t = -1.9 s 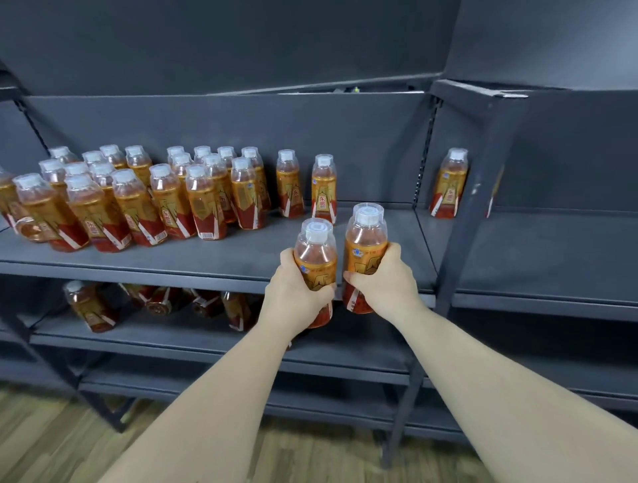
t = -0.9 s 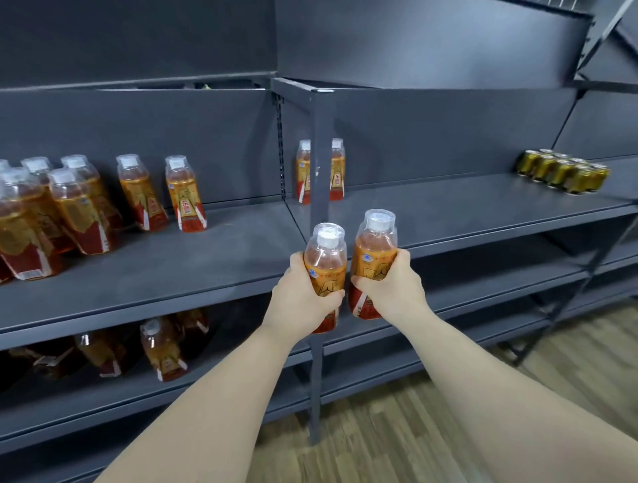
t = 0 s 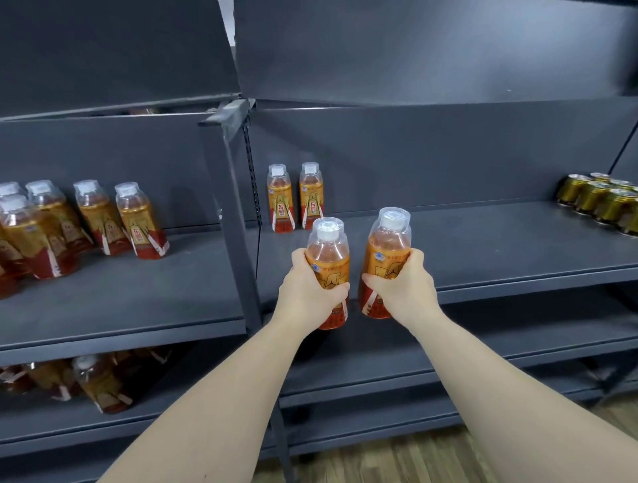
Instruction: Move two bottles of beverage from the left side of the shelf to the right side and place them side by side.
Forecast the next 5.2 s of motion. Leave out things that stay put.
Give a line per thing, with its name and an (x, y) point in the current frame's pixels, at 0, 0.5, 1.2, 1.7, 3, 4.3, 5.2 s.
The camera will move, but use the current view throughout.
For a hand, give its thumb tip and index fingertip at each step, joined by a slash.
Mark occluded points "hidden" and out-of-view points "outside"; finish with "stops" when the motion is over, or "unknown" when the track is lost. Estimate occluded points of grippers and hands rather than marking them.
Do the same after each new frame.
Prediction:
amber tea bottle with white cap: (328, 271) (306, 229) (292, 211) (287, 207) stops
amber tea bottle with white cap: (386, 262) (355, 222) (329, 202) (321, 203) (317, 205) (317, 210) (317, 210)
left hand: (347, 281)/(311, 250) (319, 234)/(289, 214) (304, 218)/(283, 201) (299, 214)/(276, 198) (298, 220)/(274, 203) (318, 242)/(303, 227) (333, 316)/(308, 292)
right hand: (365, 271)/(398, 255) (340, 230)/(365, 216) (316, 214)/(335, 200) (307, 213)/(328, 202) (303, 214)/(326, 203) (324, 235)/(334, 223) (347, 307)/(352, 284)

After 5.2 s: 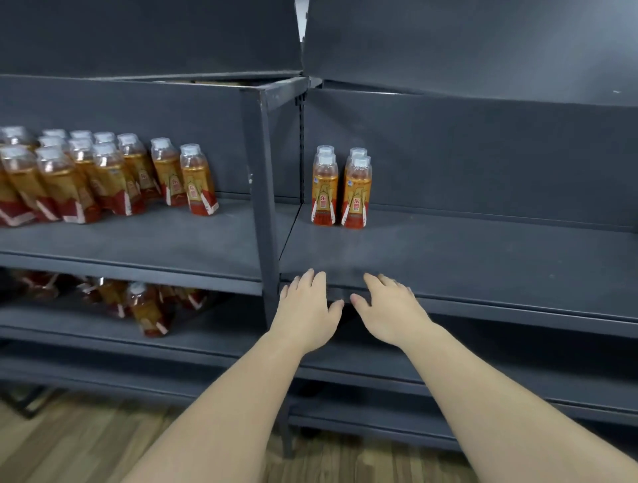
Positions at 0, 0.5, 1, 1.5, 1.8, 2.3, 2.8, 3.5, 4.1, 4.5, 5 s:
amber tea bottle with white cap: (168, 173) (168, 173) (168, 173) (168, 173) (168, 173) (168, 173) (168, 173) (167, 170) (171, 171) (167, 174) (150, 187)
amber tea bottle with white cap: (198, 180) (198, 180) (198, 180) (198, 180) (198, 180) (198, 180) (198, 180) (199, 180) (199, 180) (200, 180) (193, 192)
left hand: (339, 298)/(321, 271) (247, 312)/(225, 284) (104, 317)/(93, 305) (80, 280)/(73, 259) (94, 256)/(84, 240) (139, 218)/(127, 205) (162, 197)/(152, 182) (174, 179)/(147, 164) (182, 175)/(162, 169) (176, 177)/(158, 168) (162, 188)/(142, 179)
right hand: (355, 293)/(367, 273) (266, 312)/(280, 281) (131, 313)/(162, 278) (101, 277)/(136, 251) (117, 254)/(146, 232) (159, 218)/(184, 201) (179, 197)/(212, 179) (181, 183)/(210, 177) (184, 184)/(208, 178) (184, 183)/(209, 177) (176, 194)/(203, 188)

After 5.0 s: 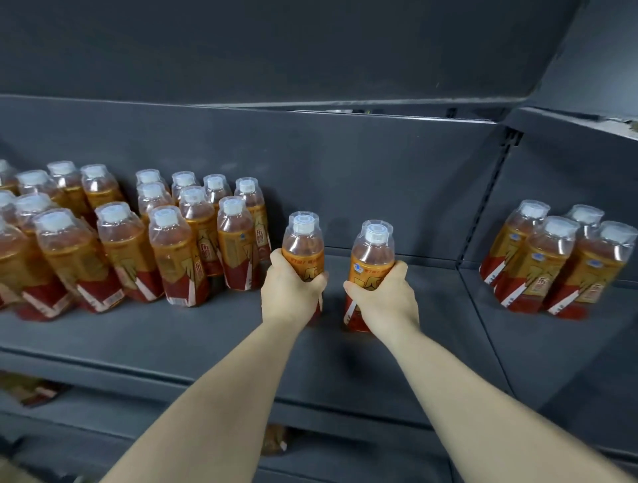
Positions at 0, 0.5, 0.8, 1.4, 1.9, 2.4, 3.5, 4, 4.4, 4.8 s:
amber tea bottle with white cap: (303, 265) (326, 330) (315, 361) (360, 462) outside outside (636, 338) (597, 308) (578, 295) (572, 289)
amber tea bottle with white cap: (369, 275) (402, 329) (403, 362) outside outside outside outside outside (633, 298) (628, 295)
left hand: (325, 269)/(290, 252) (352, 338)/(308, 313) (347, 372)/(296, 342) outside/(339, 418) outside outside outside/(596, 310) (632, 314)/(570, 288) (605, 303)/(555, 278) (591, 301)/(557, 273)
right hand: (348, 278)/(383, 268) (376, 340)/(416, 318) (371, 374)/(419, 350) outside/(501, 467) outside outside outside (630, 317)/outside (610, 304)/(637, 286) (604, 303)/(634, 284)

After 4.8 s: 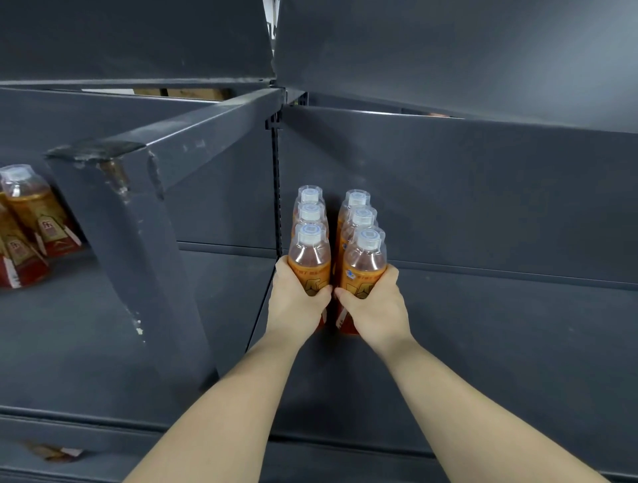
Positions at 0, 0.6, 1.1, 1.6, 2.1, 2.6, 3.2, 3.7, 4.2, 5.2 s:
left hand: (331, 285)/(299, 258) (327, 290)/(294, 260) (329, 297)/(280, 263) (347, 367)/(327, 317) (331, 467)/(317, 398) outside outside outside outside outside
right hand: (336, 286)/(371, 267) (339, 295)/(371, 277) (340, 307)/(378, 281) (364, 362)/(382, 334) (347, 451)/(370, 392) outside outside outside outside outside/(9, 233)

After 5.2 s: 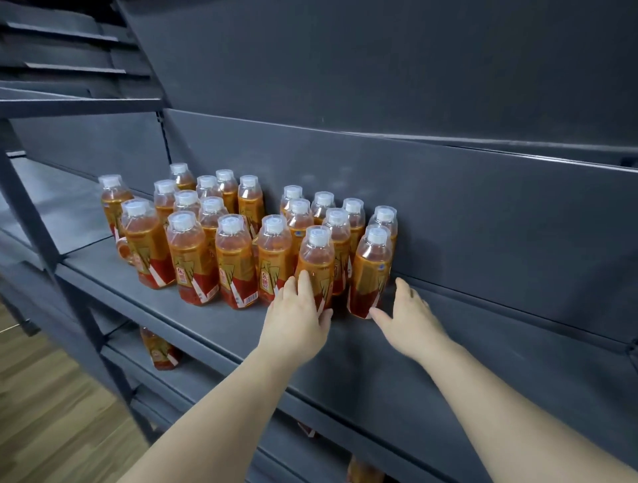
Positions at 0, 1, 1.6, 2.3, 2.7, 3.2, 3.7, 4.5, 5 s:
amber tea bottle with white cap: (315, 269) (322, 267) (320, 268) (384, 318) (476, 435) outside outside outside outside
amber tea bottle with white cap: (370, 273) (368, 272) (370, 275) (448, 332) outside outside hidden outside outside
left hand: (331, 304)/(304, 268) (342, 276)/(307, 248) (335, 277)/(307, 248) (401, 337)/(372, 287) (509, 477)/(466, 391) outside unknown
right hand: (371, 306)/(398, 274) (350, 279)/(382, 266) (351, 282)/(382, 270) (419, 335)/(468, 328) (527, 478)/(612, 479) outside unknown

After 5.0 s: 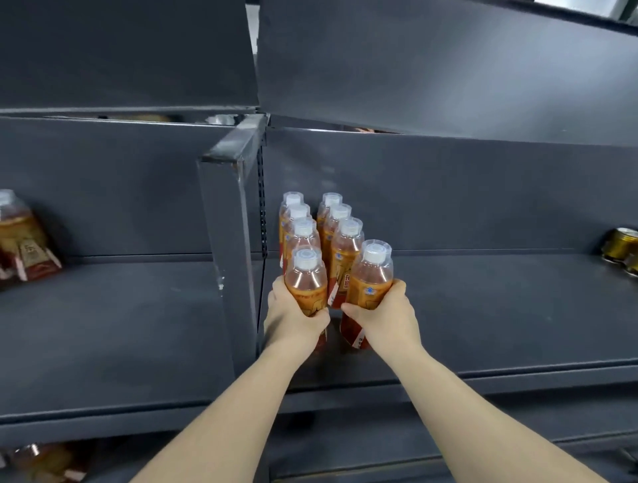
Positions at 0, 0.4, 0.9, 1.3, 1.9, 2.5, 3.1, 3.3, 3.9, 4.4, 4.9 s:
amber tea bottle with white cap: (368, 294) (363, 295) (355, 288) (352, 286) (350, 285) (348, 283) (352, 282) (352, 282) (352, 282) (352, 282) hidden
left hand: (328, 305)/(288, 272) (326, 310)/(281, 281) (322, 303)/(284, 278) (321, 304)/(288, 275) (322, 304)/(289, 275) (319, 306)/(285, 277) (333, 341)/(299, 304) (331, 391)/(314, 345) outside outside outside
right hand: (341, 301)/(379, 284) (343, 310)/(376, 283) (338, 301)/(368, 281) (334, 300)/(368, 279) (332, 301)/(366, 281) (333, 301)/(366, 284) (358, 331)/(375, 310) (341, 367)/(357, 342) outside/(110, 437) outside outside

